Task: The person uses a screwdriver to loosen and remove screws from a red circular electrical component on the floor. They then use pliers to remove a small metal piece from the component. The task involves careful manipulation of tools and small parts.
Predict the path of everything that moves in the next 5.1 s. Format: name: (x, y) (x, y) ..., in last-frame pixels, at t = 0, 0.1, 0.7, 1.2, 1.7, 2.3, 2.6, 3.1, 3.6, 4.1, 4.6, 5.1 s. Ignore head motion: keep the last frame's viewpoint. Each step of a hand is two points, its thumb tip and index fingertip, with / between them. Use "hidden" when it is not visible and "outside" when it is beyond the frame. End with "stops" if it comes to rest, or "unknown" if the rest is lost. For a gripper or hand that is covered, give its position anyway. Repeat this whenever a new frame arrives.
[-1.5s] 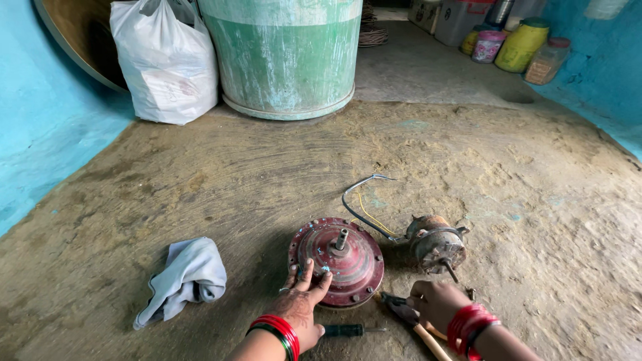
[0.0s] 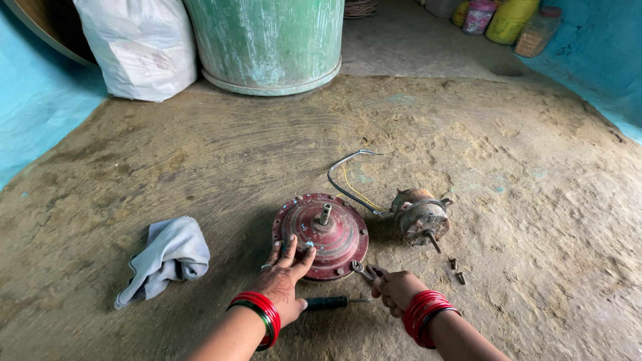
small metal wrench: (373, 280) (374, 280) (376, 272) (369, 253) (378, 296) (363, 290) (361, 288) (364, 286) (371, 275) (360, 257) (365, 291) (357, 288)
left hand: (307, 305)/(315, 249) (308, 300)/(315, 248) (311, 282)/(309, 247) (308, 282)/(308, 247) (309, 279)/(308, 244) (319, 280)/(308, 243) stops
right hand: (378, 279)/(377, 296) (379, 277)/(379, 296) (379, 271)/(383, 281) (378, 249)/(385, 243) (380, 297)/(383, 303) (363, 291)/(358, 302) (362, 285)/(356, 299) (368, 288)/(365, 300) (376, 277)/(374, 284) (369, 246)/(372, 247) (365, 297)/(363, 302) (357, 285)/(351, 296)

